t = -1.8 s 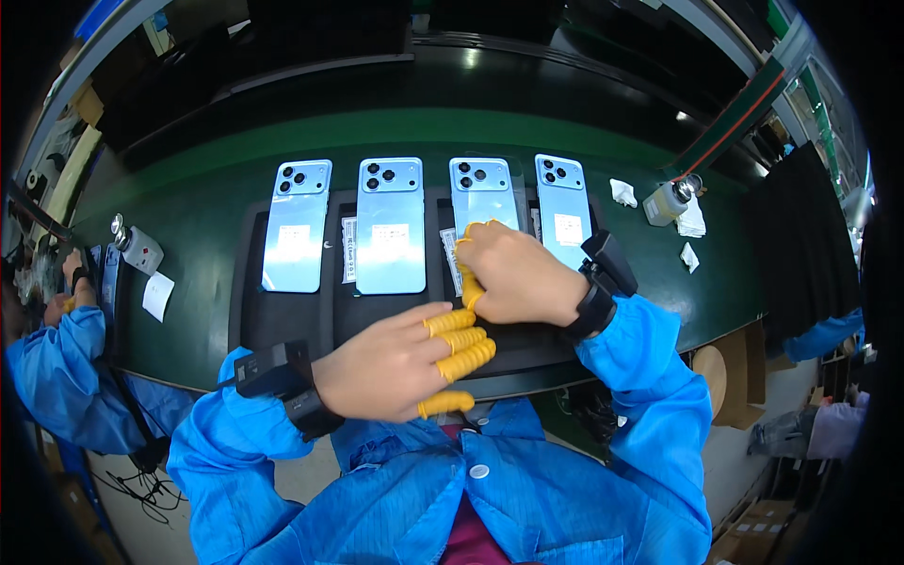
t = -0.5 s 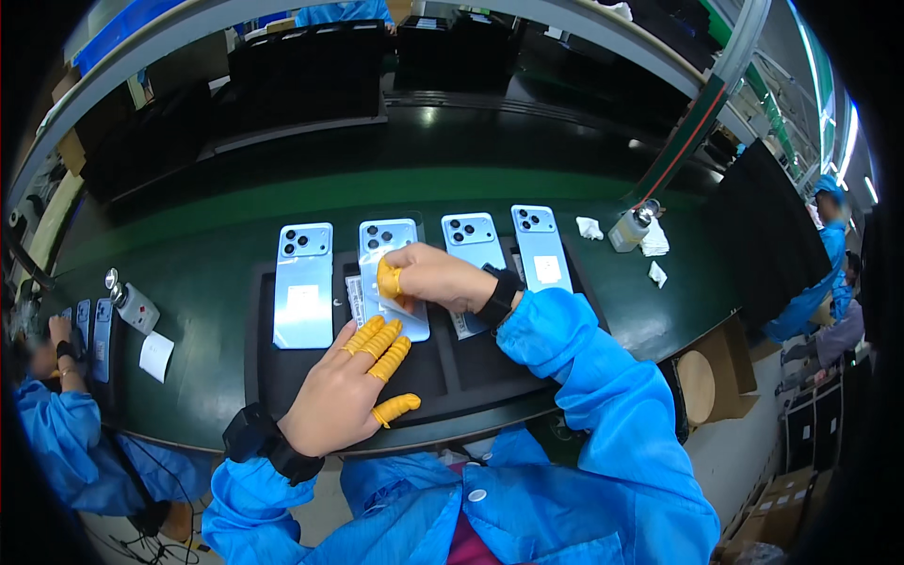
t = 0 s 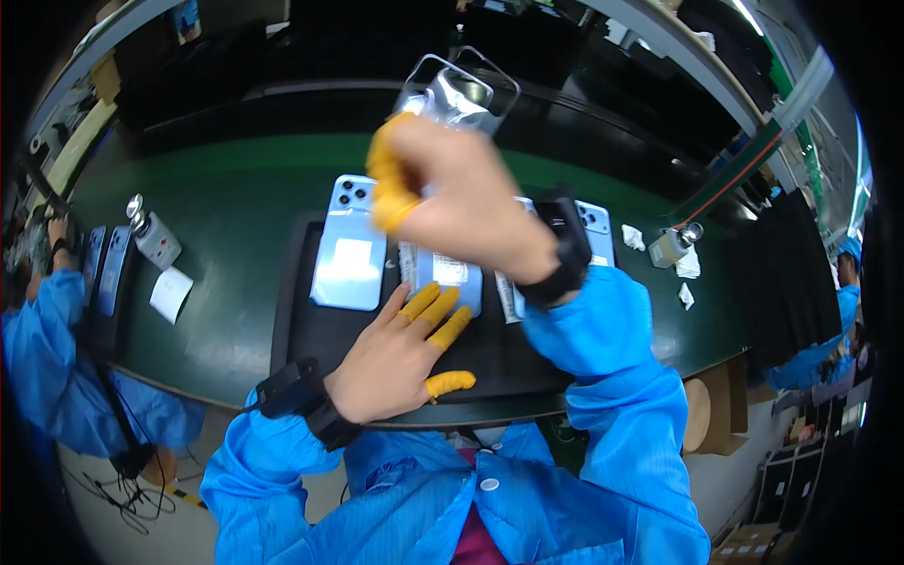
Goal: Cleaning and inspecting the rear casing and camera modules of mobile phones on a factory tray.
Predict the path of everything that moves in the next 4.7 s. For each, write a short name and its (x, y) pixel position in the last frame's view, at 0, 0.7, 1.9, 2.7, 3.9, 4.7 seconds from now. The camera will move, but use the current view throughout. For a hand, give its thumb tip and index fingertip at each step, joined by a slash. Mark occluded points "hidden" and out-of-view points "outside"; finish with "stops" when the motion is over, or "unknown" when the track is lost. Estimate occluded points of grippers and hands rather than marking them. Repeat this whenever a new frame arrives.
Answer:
clear plastic protective films: (455, 96) (371, 208) (799, 325) hidden hidden hidden
white cleaning wipe: (633, 237) (633, 237) (633, 237) (633, 237) (642, 232) (665, 250)
left hand: (467, 381)/(465, 315) (393, 458)/(403, 402) (383, 356)/(354, 277) (358, 334)/(327, 274) (346, 335)/(329, 289) (344, 343)/(324, 299)
right hand: (393, 194)/(394, 172) (330, 309)/(336, 277) (815, 369)/(813, 343) (616, 402)/(609, 400) (652, 239)/(644, 231) (675, 256)/(663, 243)

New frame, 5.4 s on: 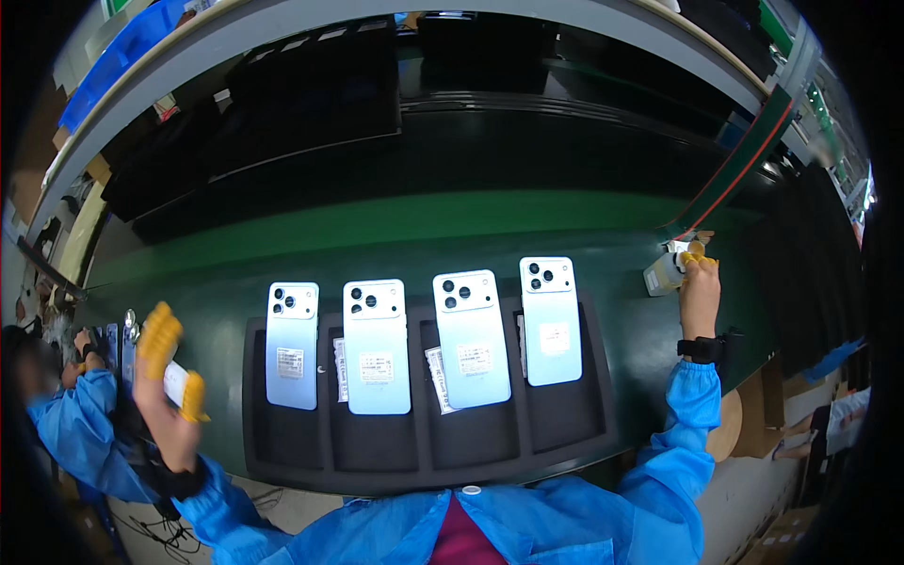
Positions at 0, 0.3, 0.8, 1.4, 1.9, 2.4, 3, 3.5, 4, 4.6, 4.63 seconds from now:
white cleaning wipe: (681, 254) (681, 250) (527, 260) (521, 254) (524, 254) (524, 261) (523, 271) (520, 263) (523, 285) (520, 263) (518, 263)
left hand: (201, 375)/(176, 325) (265, 254)/(272, 187) (519, 419)/(545, 370) (528, 413)/(542, 374) (528, 409)/(547, 373) (527, 411)/(545, 374) (528, 414)/(540, 376) (529, 412)/(540, 376) (526, 412)/(535, 379) (530, 411)/(542, 373) (532, 409)/(543, 373)
right hand: (690, 275)/(686, 261) (691, 273)/(684, 255) (543, 293)/(535, 276) (550, 299)/(544, 285) (549, 296)/(546, 285) (552, 302)/(544, 290) (549, 310)/(540, 290) (548, 305)/(540, 283) (554, 319)/(545, 303) (550, 309)/(542, 293) (549, 303)/(539, 286)

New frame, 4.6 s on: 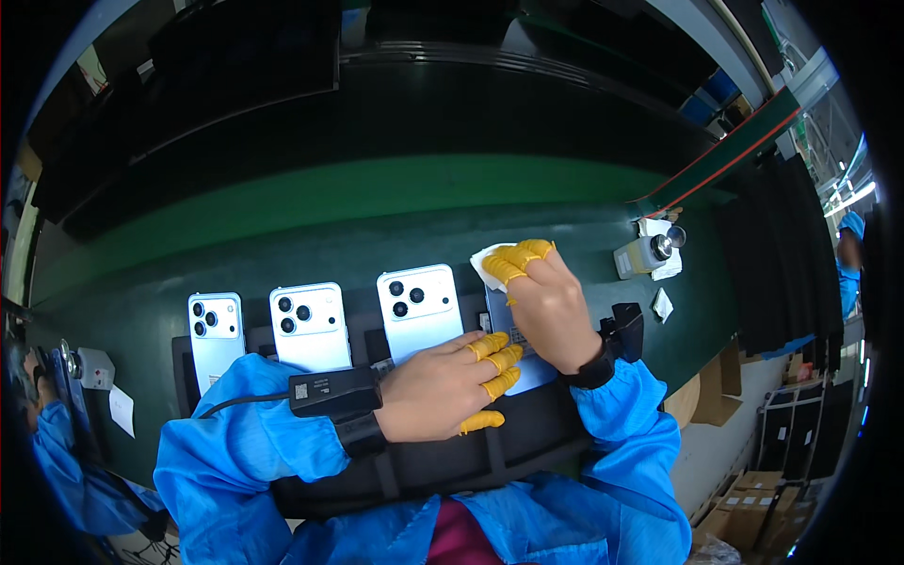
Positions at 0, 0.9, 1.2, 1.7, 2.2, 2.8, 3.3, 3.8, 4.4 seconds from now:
white cleaning wipe: (487, 266) (490, 279) (488, 300) (481, 293) (483, 255) (493, 278) (503, 236) (520, 303) (499, 260)
right hand: (514, 295)/(503, 276) (513, 302)/(501, 282) (506, 318)/(500, 303) (514, 321)/(508, 308) (508, 286)/(495, 260) (510, 306)/(504, 283) (527, 259)/(526, 249) (545, 322)/(539, 312) (529, 280)/(521, 271)

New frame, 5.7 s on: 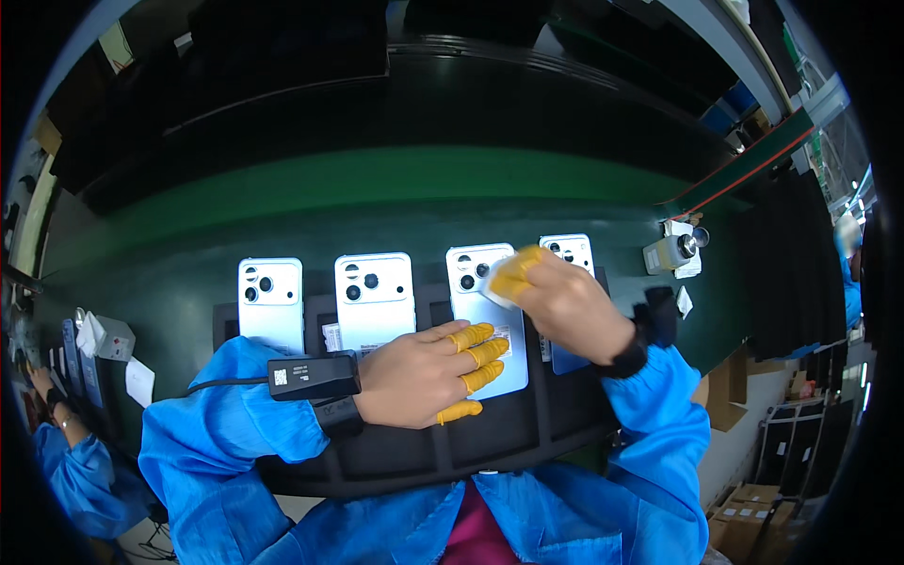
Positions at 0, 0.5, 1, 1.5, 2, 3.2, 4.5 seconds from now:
white cleaning wipe: (496, 281) (500, 293) (538, 283) (513, 330) (386, 279) (383, 279) (263, 270)
left hand: (474, 408)/(489, 369) (455, 400)/(495, 368) (448, 401)/(494, 369) (447, 398)/(483, 367) (401, 418)/(409, 369) (403, 411)/(408, 371) (320, 415)/(314, 366)
right hand: (517, 300)/(503, 285) (521, 311)/(508, 297) (562, 297)/(552, 292) (544, 347)/(535, 340) (403, 297)/(388, 289) (416, 302)/(401, 291) (280, 275)/(269, 271)

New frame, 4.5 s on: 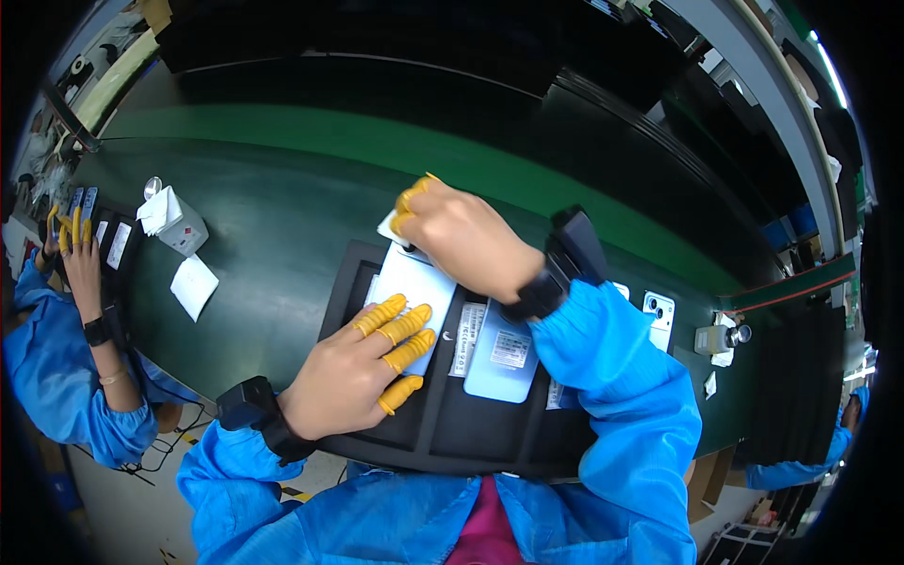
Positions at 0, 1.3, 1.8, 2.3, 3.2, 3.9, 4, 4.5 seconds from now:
white cleaning wipe: (393, 226) (414, 263) (713, 311) (678, 348) stops
white cleaning wipe: (833, 167) (833, 167) (833, 167) (833, 167) (817, 145) (720, 371) (720, 372) (734, 328)
left hand: (410, 384)/(427, 335) (402, 380)/(430, 335) (394, 370)/(423, 335) (382, 351)/(410, 323) (383, 359)/(411, 329) (562, 333)/(587, 299) (568, 336)/(593, 304) (598, 399)/(623, 378)
right hand: (423, 238)/(412, 230) (442, 284)/(435, 277) (725, 331)/(725, 317) (763, 361)/(774, 343) (822, 150)/(824, 142) (718, 373)/(716, 354) (718, 374)/(716, 353) (726, 348)/(729, 338)

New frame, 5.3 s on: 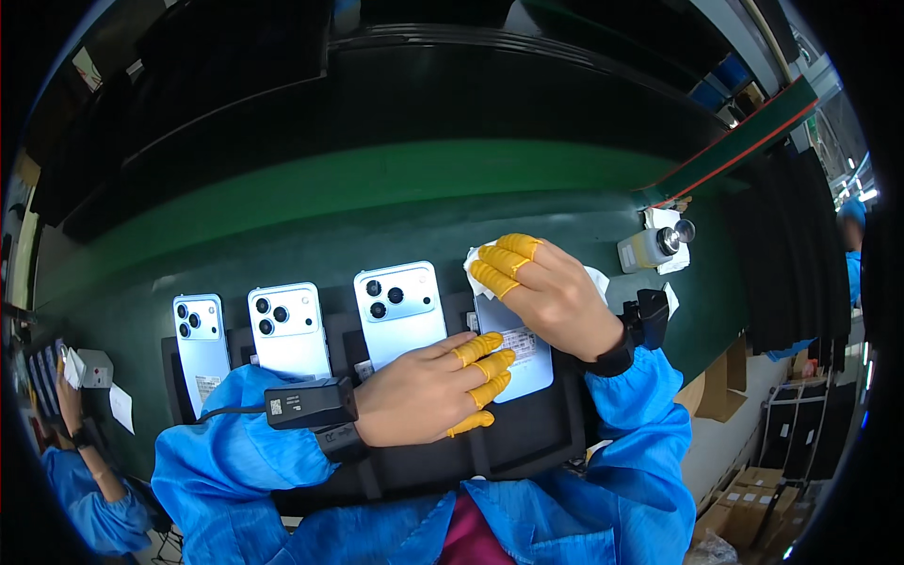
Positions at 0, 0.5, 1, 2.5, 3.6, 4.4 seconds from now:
white cleaning wipe: (479, 270) (503, 282) (518, 309) (511, 282) (535, 228) (561, 250)
right hand: (504, 294)/(485, 272) (522, 298)/(511, 279) (538, 325)/(523, 302) (532, 300)/(522, 280) (558, 235)/(555, 229) (587, 260)/(576, 253)

